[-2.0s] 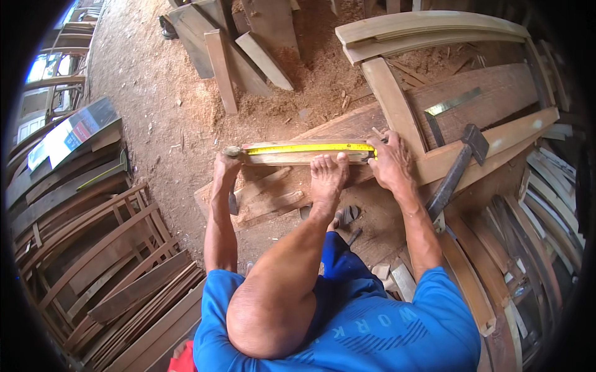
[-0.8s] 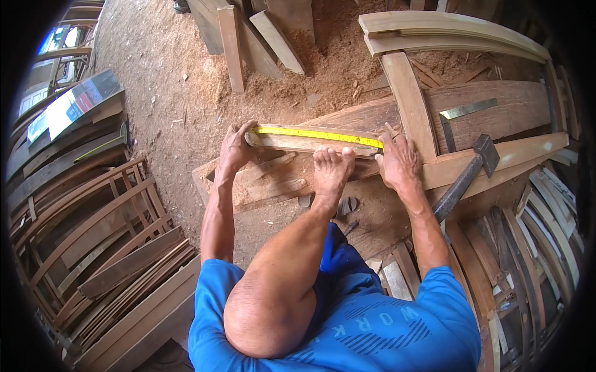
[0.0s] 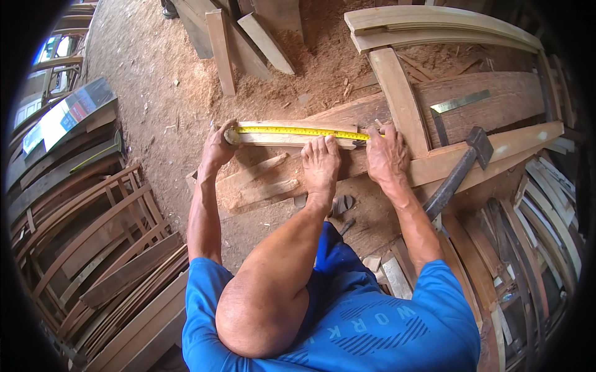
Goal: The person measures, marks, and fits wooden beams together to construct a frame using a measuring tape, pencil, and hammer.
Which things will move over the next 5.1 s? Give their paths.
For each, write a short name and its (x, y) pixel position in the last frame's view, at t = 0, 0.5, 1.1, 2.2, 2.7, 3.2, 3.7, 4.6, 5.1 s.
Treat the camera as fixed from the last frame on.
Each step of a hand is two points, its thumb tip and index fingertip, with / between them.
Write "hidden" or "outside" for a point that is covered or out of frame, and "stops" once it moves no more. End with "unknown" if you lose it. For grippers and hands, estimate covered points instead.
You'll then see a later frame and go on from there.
short wooden beam with green paint marks: (296, 136) (296, 136) (296, 136) (295, 134) (296, 125) (306, 132) (302, 140) (292, 140) (272, 149)
yellow tape measure: (372, 139) (371, 139) (395, 125) (442, 126) stops
chisel: (231, 136) (230, 136) (223, 124) (379, 158) (389, 153) (400, 156) (387, 162) (392, 168) (402, 168)
left hand: (240, 147)/(236, 119) (239, 146)/(235, 120) (237, 124)/(221, 89) (291, 153)/(300, 119) (285, 126)/(285, 123) (286, 131)/(288, 129) (295, 138)/(290, 132) (284, 138)/(289, 119) (280, 160)/(273, 128)
right hand: (372, 146)/(373, 134) (372, 149)/(374, 133) (389, 125)/(387, 114) (364, 149)/(365, 148) (373, 135)/(366, 135) (373, 156)/(374, 141) (372, 154)/(367, 150) (375, 155)/(374, 153) (387, 163)/(391, 158)

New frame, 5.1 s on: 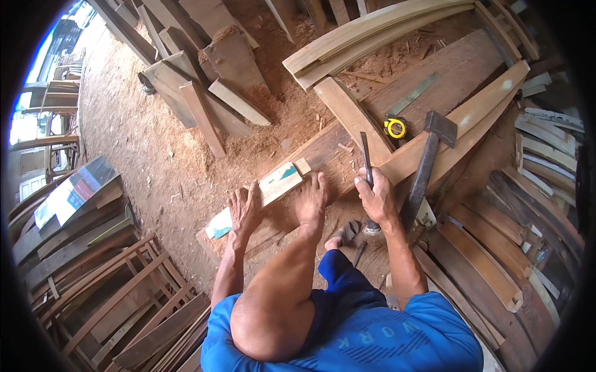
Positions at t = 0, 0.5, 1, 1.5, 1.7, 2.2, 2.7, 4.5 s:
yellow tape measure: (395, 127) (395, 127) (395, 127) (395, 127) (395, 127) (386, 128) (387, 121) (326, 155)
chisel: (369, 179) (393, 171) (347, 152) (429, 110) (421, 108) stops
left hand: (269, 204)/(256, 178) (273, 200)/(259, 176) (296, 191)/(271, 164) (325, 194)/(327, 181) (329, 193)/(329, 182) (304, 188)/(308, 170) (305, 189)/(307, 175) (221, 224)/(220, 220)
right hand: (357, 179)/(362, 173) (386, 168)/(385, 165) (340, 147)/(343, 151) (431, 90)/(432, 89) (424, 92)/(424, 88) (401, 138)/(388, 113) (396, 133)/(389, 111) (338, 163)/(325, 152)

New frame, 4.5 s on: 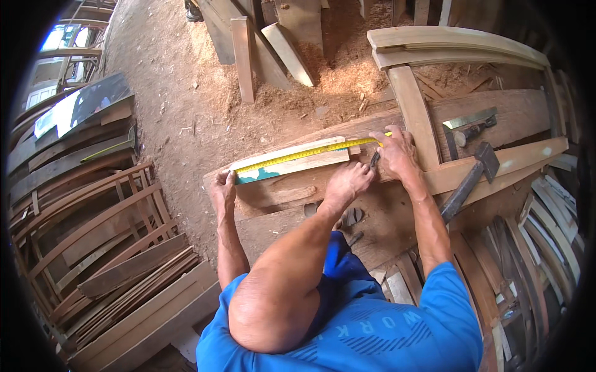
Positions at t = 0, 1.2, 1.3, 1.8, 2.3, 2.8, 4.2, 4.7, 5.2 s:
short wooden beam with green paint marks: (292, 161) (285, 154) (282, 153) (289, 134) (293, 137) (299, 141) (396, 149) (403, 145) (401, 144)
yellow tape measure: (385, 139) (376, 230) (377, 236) (402, 261) (400, 265) (408, 280) (424, 257) stops
left hand: (237, 172)/(237, 167) (341, 181)/(347, 164) (346, 181)/(352, 164) (309, 151)/(317, 133) (289, 150)/(293, 128) (295, 156)/(307, 137) (404, 148)/(397, 141) (415, 147)/(403, 138) (412, 138)/(401, 129)
right hand: (382, 151)/(373, 135) (373, 230)/(370, 210) (372, 237)/(369, 217) (396, 261)/(397, 244) (393, 262)/(397, 251) (407, 263)/(409, 257) (424, 236)/(414, 231) (420, 233)/(410, 231) (423, 230)/(415, 231)

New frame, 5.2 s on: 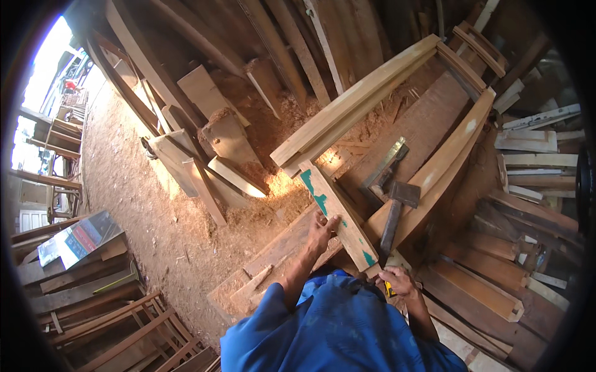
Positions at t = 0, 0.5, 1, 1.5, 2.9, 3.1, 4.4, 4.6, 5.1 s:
short wooden beam with green paint marks: (338, 219) (329, 212) (345, 217) (347, 251) (303, 204) (307, 206) (327, 210) (327, 209) (300, 217)
yellow tape measure: (389, 289) (386, 284) (405, 259) (410, 258) (396, 266) hidden hidden hidden hidden
left hand: (337, 215)/(329, 210) (318, 208)/(332, 198) (340, 208)/(357, 217) (347, 238)/(359, 240) (299, 200)/(301, 198) (305, 200)/(306, 196) (322, 205)/(327, 204) (322, 206)/(326, 203) (292, 220)/(295, 207)
right hand: (381, 273)/(377, 277) (376, 270)/(373, 272) (399, 240)/(409, 224) (403, 241)/(406, 224) (388, 249)/(396, 236) (388, 250)/(395, 237) (386, 250)/(396, 237) (386, 246)/(399, 228) (392, 209)/(411, 188)

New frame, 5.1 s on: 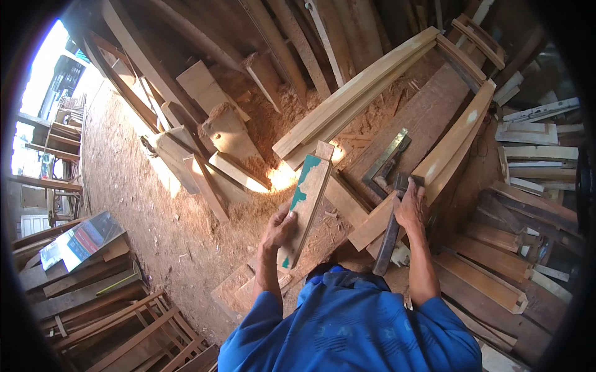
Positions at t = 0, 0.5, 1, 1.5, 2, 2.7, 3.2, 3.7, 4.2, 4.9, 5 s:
short wooden beam with green paint marks: (304, 210) (306, 228) (295, 252) (303, 244) hidden hidden hidden (274, 266) (260, 281) stops
hand saw: hidden hidden hidden hidden (436, 230) (431, 228) (425, 248) (491, 206) (293, 262) (292, 259) (292, 258)
left hand: (296, 213)/(299, 199) (297, 235)/(301, 220) (288, 261)/(289, 250) (313, 238)/(310, 219) (301, 232)/(289, 214) (333, 260)/(333, 255) (296, 230)/(294, 219) (298, 241)/(292, 227) (282, 245)/(275, 238) (286, 243)/(278, 238) (286, 244)/(279, 238)
right hand: (396, 201)/(414, 180) (424, 170)/(441, 157) (426, 161)/(445, 153) (437, 229)/(445, 227) (398, 291)/(399, 293) (413, 243)/(418, 241) (408, 259)/(411, 256) (483, 233)/(489, 223) (327, 266)/(322, 251) stops

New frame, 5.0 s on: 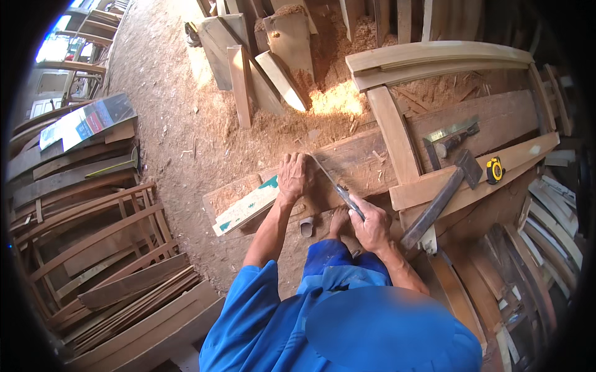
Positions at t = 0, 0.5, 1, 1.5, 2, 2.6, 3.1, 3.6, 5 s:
hand saw: (333, 182) (339, 181) (321, 169) (306, 153) (310, 150) (343, 181) (326, 176) (326, 179) (354, 177)
left hand: (311, 170)/(306, 160) (306, 170)/(304, 163) (304, 167)/(304, 161) (305, 164)/(304, 156) (313, 168)/(307, 161) (305, 169)/(299, 163) (300, 160)/(295, 158) (305, 159)/(299, 158) (300, 157)/(293, 154)
right hand: (353, 211)/(354, 195) (352, 215)/(351, 201) (342, 195)/(340, 182) (338, 186)/(336, 174) (331, 180)/(330, 168) (354, 217)/(351, 201) (359, 203)/(352, 190) (363, 207)/(355, 192) (377, 217)/(377, 201)

